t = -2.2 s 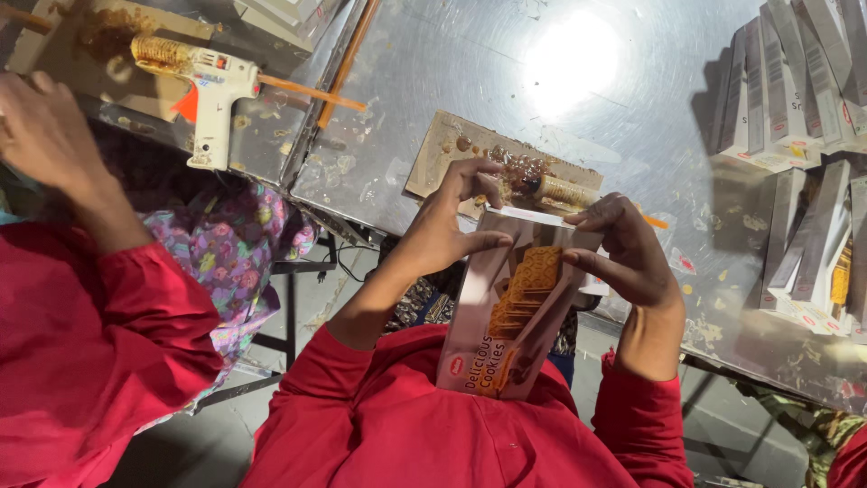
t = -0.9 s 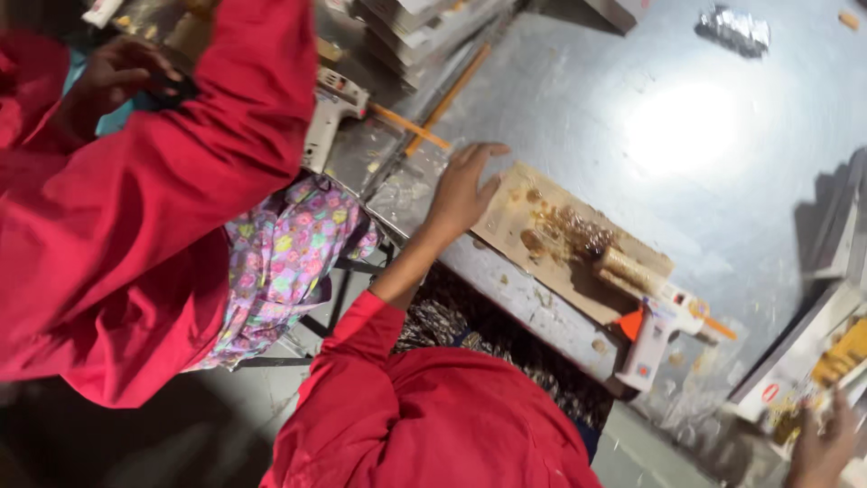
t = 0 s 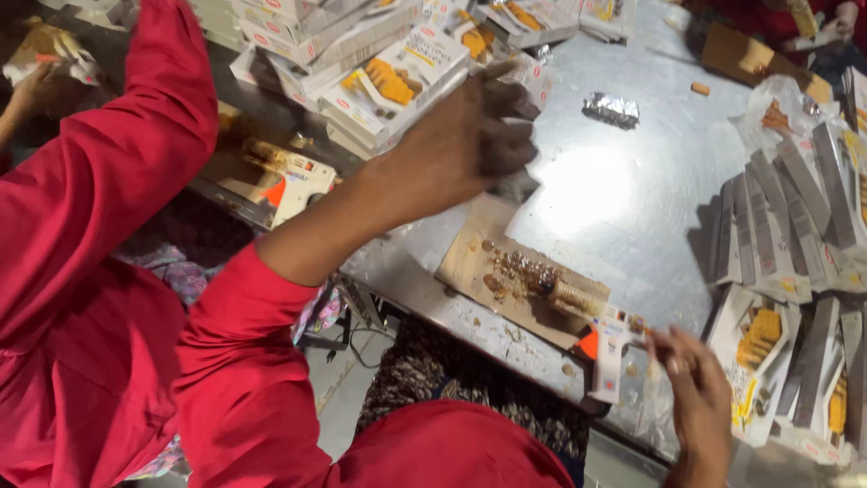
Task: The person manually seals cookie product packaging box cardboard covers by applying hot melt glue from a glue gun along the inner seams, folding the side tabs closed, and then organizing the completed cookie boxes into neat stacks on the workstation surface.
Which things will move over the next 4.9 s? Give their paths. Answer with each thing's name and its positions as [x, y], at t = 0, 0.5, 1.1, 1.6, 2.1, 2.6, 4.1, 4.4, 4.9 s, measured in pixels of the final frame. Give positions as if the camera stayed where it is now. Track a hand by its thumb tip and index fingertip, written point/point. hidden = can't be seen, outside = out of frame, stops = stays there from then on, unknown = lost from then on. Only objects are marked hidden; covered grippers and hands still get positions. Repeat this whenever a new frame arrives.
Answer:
white hot glue gun: [610, 329] [610, 329] [610, 329] [610, 329] [628, 312] [629, 317] [581, 305] [577, 301] [617, 317]
white cookie box: [515, 142] [594, 341] [527, 381] [526, 382] [490, 327] [478, 323] [477, 324] [475, 325] [503, 316]
left hand: [511, 163]/[505, 156] [570, 245]/[579, 200] [494, 288]/[491, 269] [486, 292]/[488, 284] [471, 316]/[432, 270] [486, 307]/[462, 264] [492, 312]/[477, 264] [489, 314]/[479, 265] [506, 300]/[473, 252]
right hand: [670, 359]/[674, 331] [630, 315]/[618, 283] [599, 324]/[574, 299] [594, 315]/[563, 313] [599, 355]/[628, 341] [596, 377]/[595, 335] [573, 375]/[576, 338] [568, 369]/[572, 333] [613, 337]/[629, 334]

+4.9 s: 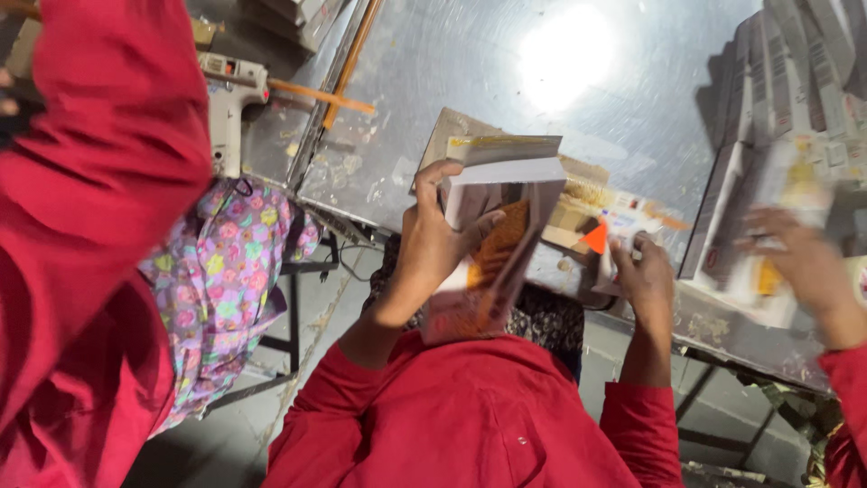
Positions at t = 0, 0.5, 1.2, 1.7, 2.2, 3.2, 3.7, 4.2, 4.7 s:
white hot glue gun: [623, 225] [677, 189] [677, 189] [677, 189] [677, 189] [677, 189] [677, 189] hidden hidden
white cookie box: [494, 244] [536, 293] [538, 300] [538, 299] [555, 287] [762, 251] stops
white cookie box: outside outside outside outside outside outside [416, 360] [443, 364] [467, 369]
left hand: [496, 221]/[452, 170] [517, 229]/[504, 205] [524, 235]/[544, 181] [526, 238]/[518, 211] [547, 237]/[544, 183] outside [430, 135]/[428, 137] [477, 194]/[474, 222] [525, 279]/[483, 200]
right hand: [612, 240]/[628, 234] [602, 238]/[616, 221] [580, 259]/[567, 221] [594, 258]/[603, 233] [562, 322]/[586, 289] [680, 248]/[693, 227] [512, 276]/[586, 199] [602, 222]/[587, 222] [628, 247]/[601, 222]

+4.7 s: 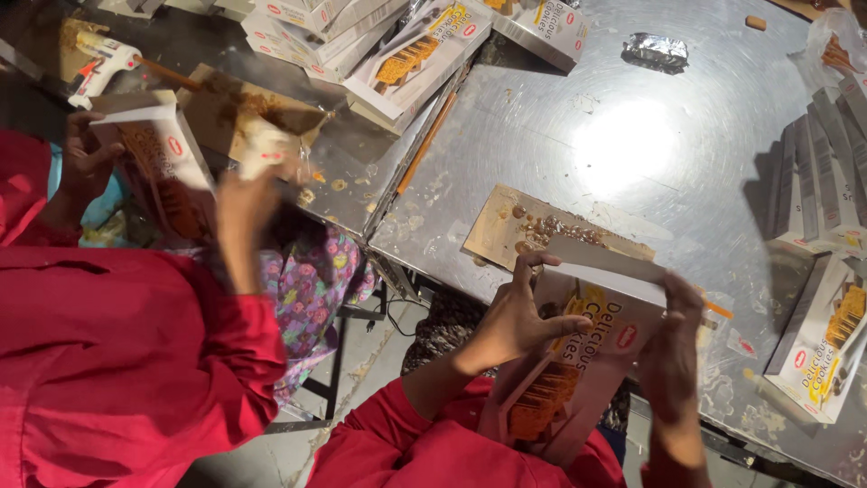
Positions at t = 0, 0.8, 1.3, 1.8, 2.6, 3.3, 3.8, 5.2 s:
white hot glue gun: hidden [664, 299] [653, 296] [636, 286] [641, 290] [647, 306] stops
white cookie box: [569, 359] [520, 312] [520, 315] [519, 313] [520, 306] [587, 345] [585, 362] [829, 389]
left hand: [585, 328]/[550, 255] [526, 284]/[505, 241] [528, 289]/[516, 244] [536, 290]/[524, 239] [524, 283]/[522, 238] [594, 304]/[567, 254] [578, 284]/[563, 246] [546, 271]/[545, 226]
right hand: [684, 312]/[657, 287] [636, 334]/[640, 314] [622, 351]/[618, 309] [605, 332]/[596, 308] [618, 343]/[619, 320] [694, 318]/[720, 291] [651, 316]/[692, 275] [844, 420]/outside

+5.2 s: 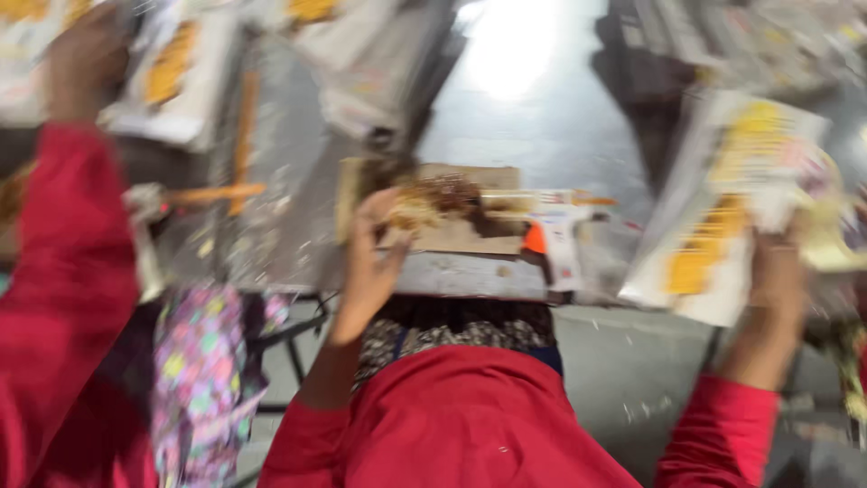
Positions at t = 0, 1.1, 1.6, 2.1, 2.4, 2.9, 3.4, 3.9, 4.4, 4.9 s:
white cookie box: [718, 210] [706, 163] stops
stack of cookie boxes: [379, 61] [391, 3] outside outside outside outside outside [616, 11] outside outside
left hand: [410, 235]/[386, 191] outside outside outside outside outside [539, 29]/[517, 18] [533, 16]/[520, 36] outside outside
right hand: [738, 231]/[775, 211] [632, 275]/[632, 269] [627, 259]/[626, 250] [623, 262]/[621, 253] [622, 262]/[621, 252] [622, 258]/[625, 249] [618, 254]/[620, 242] [621, 252]/[618, 243] [625, 257]/[623, 247] [622, 247]/[619, 238]

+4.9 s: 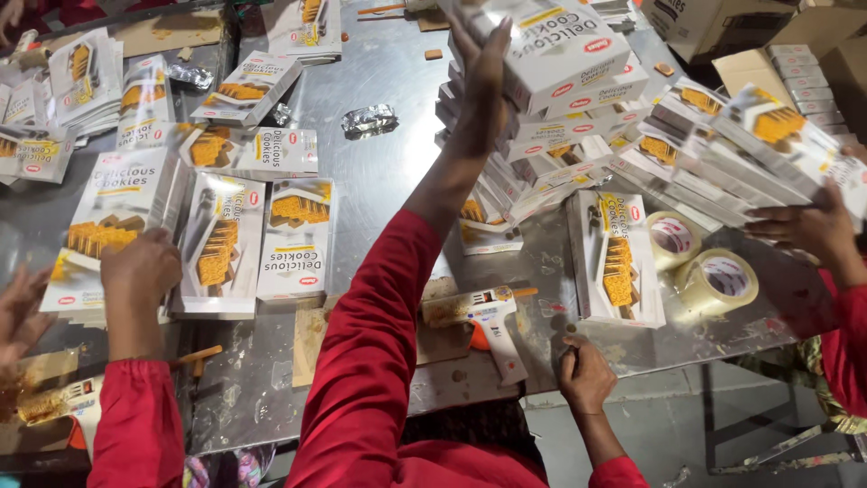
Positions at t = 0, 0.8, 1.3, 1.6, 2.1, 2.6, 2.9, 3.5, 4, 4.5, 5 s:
white hot glue gun: [485, 314] [485, 314] [485, 314] [485, 314] [485, 314] [485, 314] [485, 314] [485, 314] [485, 314] [521, 270] [498, 306]
stack of cookie boxes: [542, 108] [557, 118] [528, 138] stops
white cookie box: [219, 244] [219, 244] [219, 244] [238, 241] [223, 298] outside [318, 458] outside [350, 473] [295, 423] [315, 449]
left hand: [508, 28]/[454, 18] [510, 89]/[498, 63] [327, 325]/[318, 300] [271, 297]/[258, 269] [240, 273]/[244, 266] [308, 414]/[337, 404] [296, 404]/[306, 358] [291, 398]/[284, 383] [368, 394]/[350, 365] [329, 402]/[259, 394] [345, 391]/[294, 372]
right hand: [573, 349]/[569, 340] [579, 354]/[573, 345] [606, 349]/[599, 345] [604, 351]/[597, 346] [561, 343]/[569, 326] [409, 427]/[346, 376] [399, 399]/[419, 333] [364, 384]/[350, 382] [421, 360]/[406, 361] [533, 320]/[548, 285] [484, 370]/[483, 336]

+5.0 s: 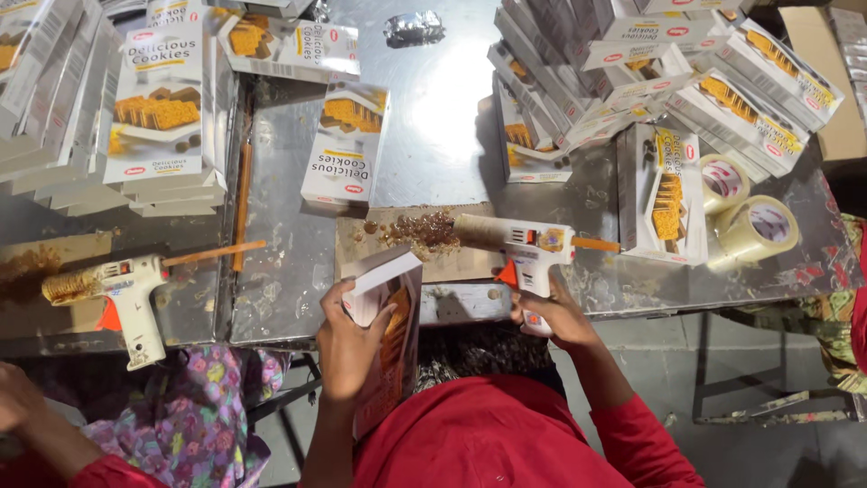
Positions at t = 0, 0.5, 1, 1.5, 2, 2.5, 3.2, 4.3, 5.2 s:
white hot glue gun: [528, 248] [522, 259] [471, 282] [468, 280] [489, 272] [481, 278] [531, 254] [490, 227] [490, 227]
white cookie box: [386, 339] [385, 332] [383, 338] [384, 337] [388, 335] [388, 331] [410, 330] [462, 372] [494, 335]
left hand: [391, 306]/[340, 282] [393, 300]/[346, 275] [397, 307]/[357, 271] [401, 309]/[362, 270] [401, 307]/[360, 271] [405, 303]/[364, 270] [416, 302]/[359, 270] [438, 309]/[419, 251] [451, 289]/[426, 240]
right hand: [518, 302]/[515, 273] [508, 310]/[505, 289] [477, 337]/[460, 313] [472, 334]/[457, 309] [490, 327]/[481, 288] [484, 334]/[476, 293] [532, 268]/[535, 263] [489, 305]/[468, 273] [519, 350]/[542, 296]

